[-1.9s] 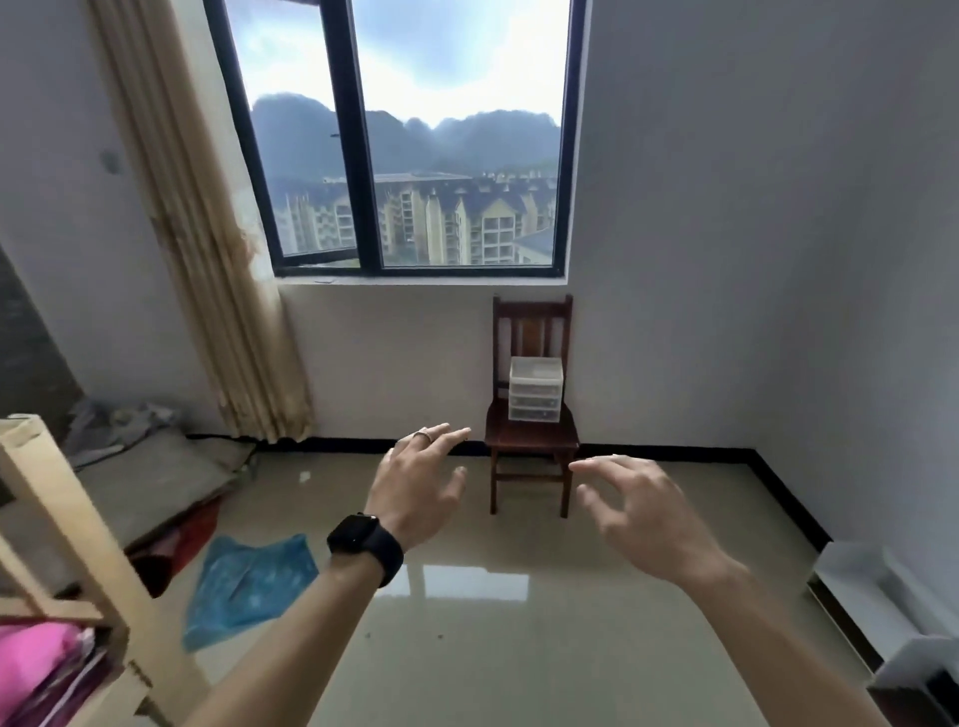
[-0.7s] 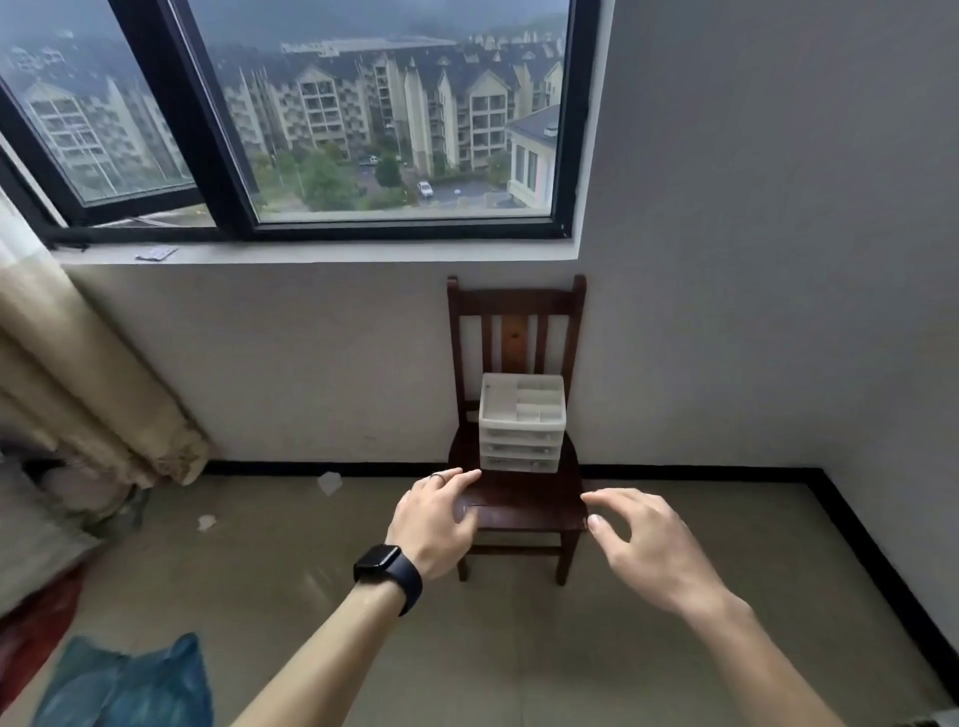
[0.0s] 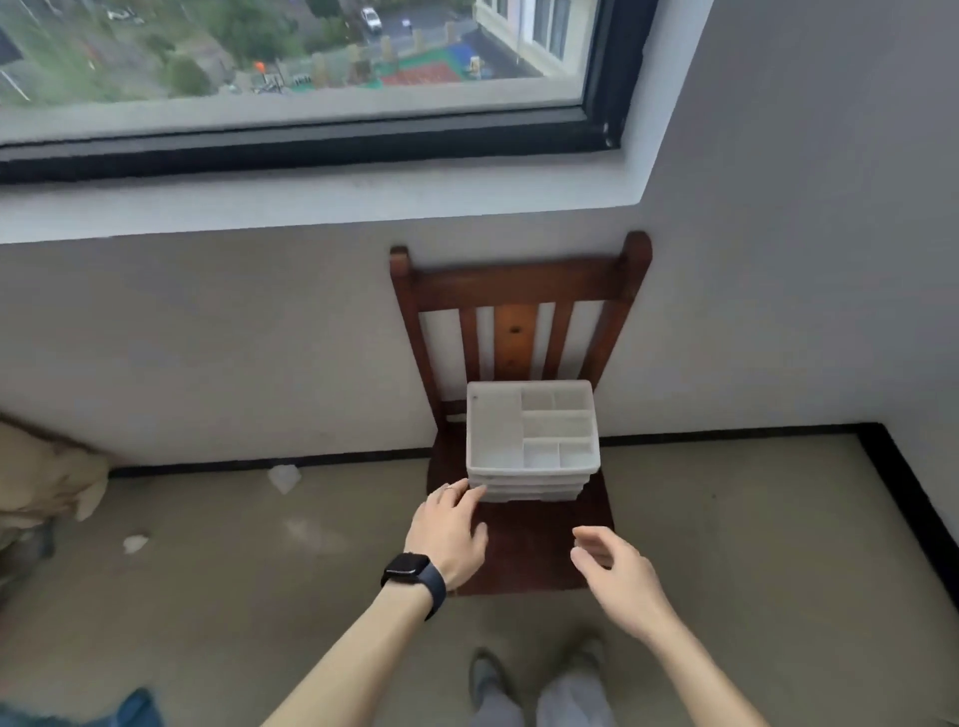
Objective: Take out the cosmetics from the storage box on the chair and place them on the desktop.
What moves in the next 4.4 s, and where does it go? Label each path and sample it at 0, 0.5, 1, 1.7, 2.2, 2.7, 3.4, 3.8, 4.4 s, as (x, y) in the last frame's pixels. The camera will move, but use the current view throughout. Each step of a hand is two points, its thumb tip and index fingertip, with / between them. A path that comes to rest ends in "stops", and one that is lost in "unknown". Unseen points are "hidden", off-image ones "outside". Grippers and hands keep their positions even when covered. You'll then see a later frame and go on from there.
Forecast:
clear plastic drawer: (530, 495) (530, 495) (536, 494) (536, 520) stops
white square compact in clear case: hidden hidden hidden hidden (525, 511) (525, 511) (522, 511) (535, 509) (548, 508)
left hand: (482, 518)/(483, 475) (499, 465)/(507, 442) (498, 465)/(509, 443) (499, 465)/(508, 444) (502, 467)/(509, 444) (495, 500)/(505, 479) (488, 529)/(494, 512) (488, 515)/(494, 497) (469, 512)/(485, 493)
right hand: (573, 555)/(565, 538) (549, 475)/(531, 475) (566, 466)/(536, 466) (537, 529)/(550, 530) (538, 542)/(558, 540) (553, 559)/(561, 561) (515, 511)/(547, 502) (529, 507)/(538, 501) (539, 513)/(543, 503)

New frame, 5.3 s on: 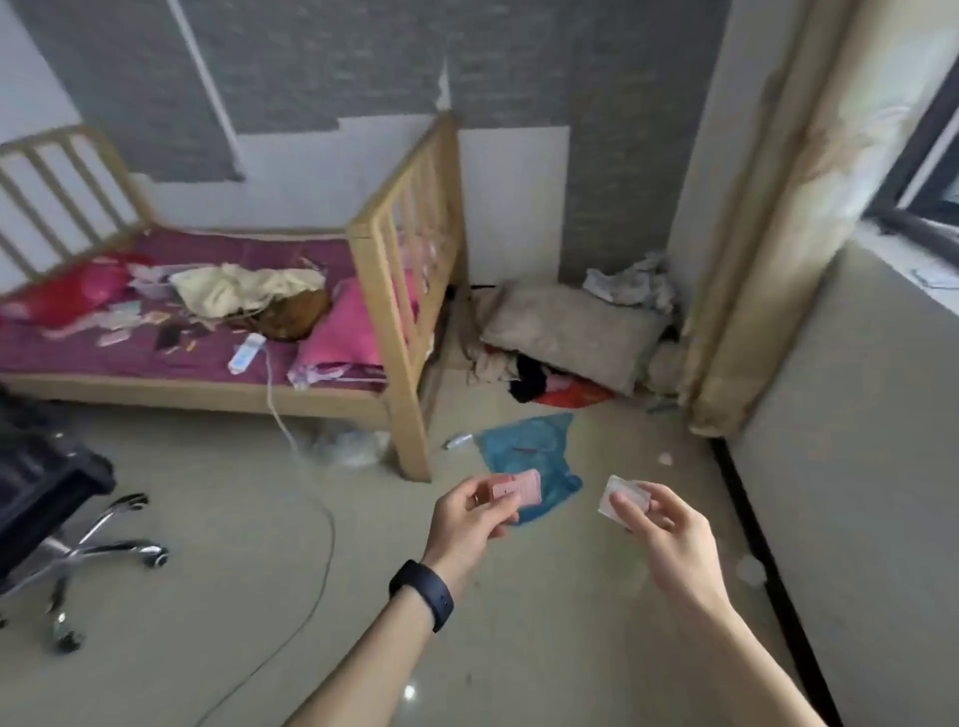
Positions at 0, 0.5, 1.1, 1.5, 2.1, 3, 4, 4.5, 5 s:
pink square blush compact: (515, 489) outside outside outside outside outside outside hidden hidden
white square compact in clear case: (623, 501) (62, 449) outside outside outside outside outside outside hidden
left hand: (519, 501)/(514, 488) outside outside outside outside outside outside outside outside
right hand: (616, 495)/(620, 494) (58, 462)/(74, 471) outside outside outside outside outside outside outside

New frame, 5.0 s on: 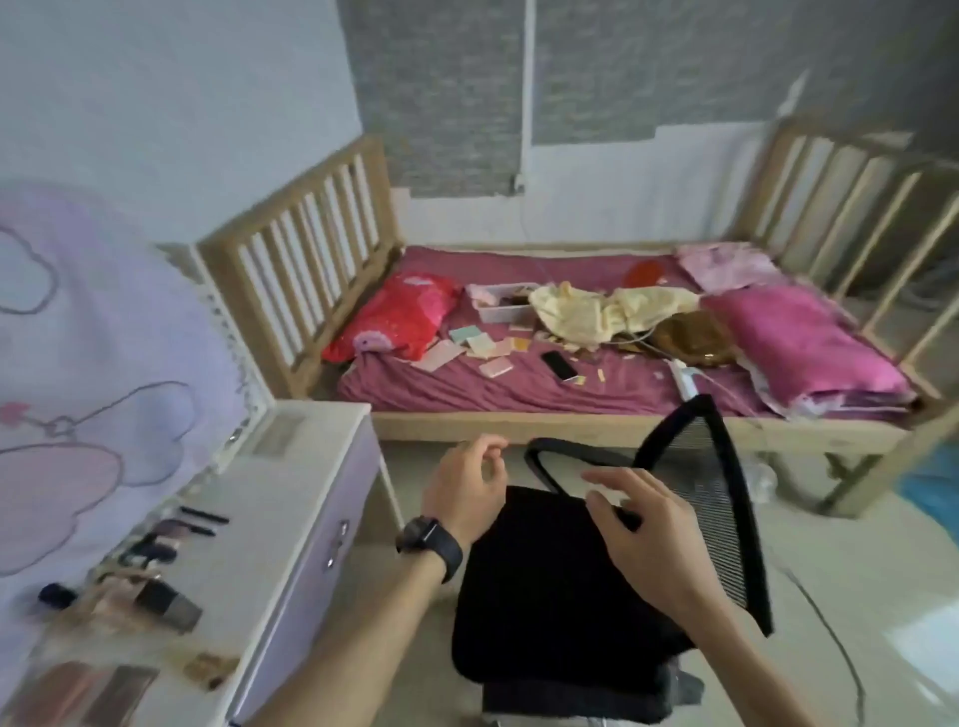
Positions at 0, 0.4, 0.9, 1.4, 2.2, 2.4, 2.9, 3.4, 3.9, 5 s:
left hand: (495, 458)/(504, 445) outside outside outside outside outside outside outside outside outside
right hand: (587, 495)/(577, 477) outside outside unknown

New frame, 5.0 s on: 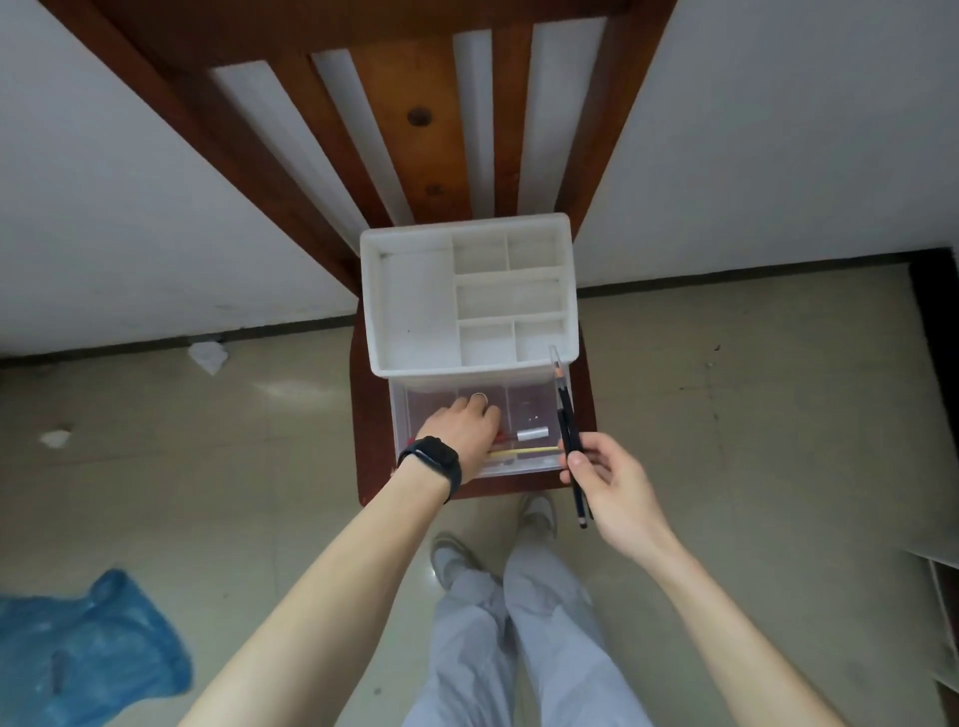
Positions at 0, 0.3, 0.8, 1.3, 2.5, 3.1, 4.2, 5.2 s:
black makeup pencils: (571, 442) (578, 454) (579, 460) (568, 460) hidden hidden hidden hidden
red pencil and white-capped lip gloss: (512, 436) (509, 436) (511, 429) (392, 380) hidden hidden hidden hidden
left hand: (469, 430)/(484, 418) (468, 423)/(484, 410) (471, 428)/(492, 407) (379, 418)/(388, 397) unknown
right hand: (573, 455)/(563, 445) (579, 461)/(571, 452) (579, 470)/(571, 461) (559, 454)/(540, 438) unknown

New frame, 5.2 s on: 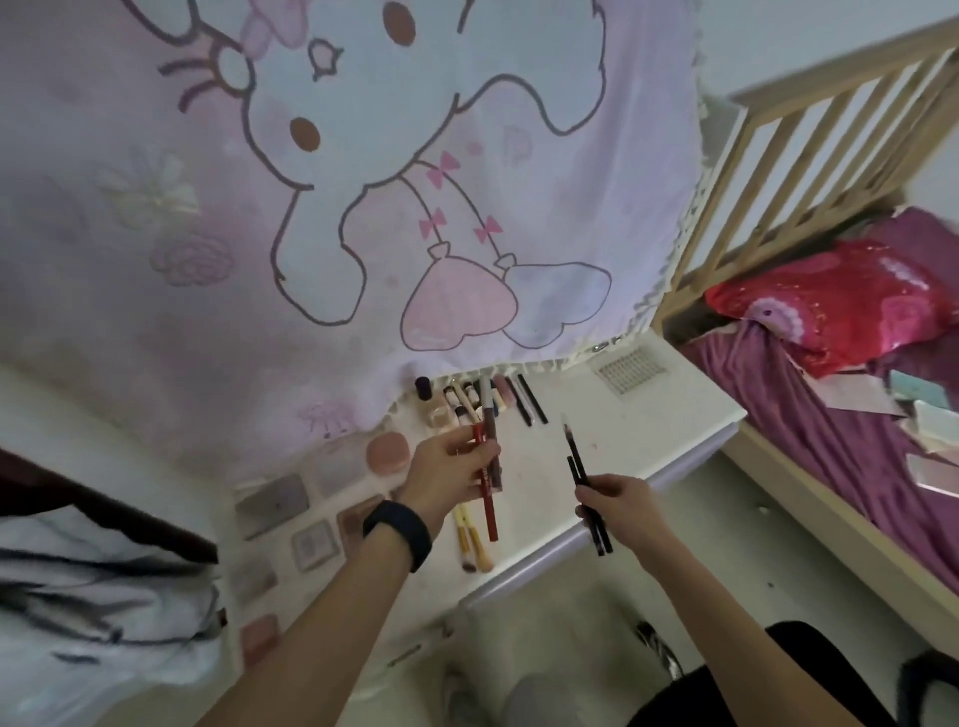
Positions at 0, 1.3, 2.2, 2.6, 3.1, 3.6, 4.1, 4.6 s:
black makeup pencils: (587, 492) (550, 409) (533, 394) stops
red pencil and white-capped lip gloss: (489, 465) (526, 365) (545, 380) (557, 375) (554, 378) (544, 372) (544, 373) (543, 364)
left hand: (496, 447)/(497, 437) (529, 365)/(532, 363) (544, 375)/(547, 374) (547, 363)/(546, 371) (527, 424)/(520, 385) (520, 423)/(516, 383) (528, 414)/(525, 382) (609, 411)/(621, 378)
right hand: (581, 495)/(576, 495) (559, 421)/(555, 417) (555, 402)/(548, 403) (570, 407)/(561, 409) (557, 398)/(563, 399) (543, 387)/(542, 383) (552, 392)/(548, 384) (658, 436)/(653, 418)

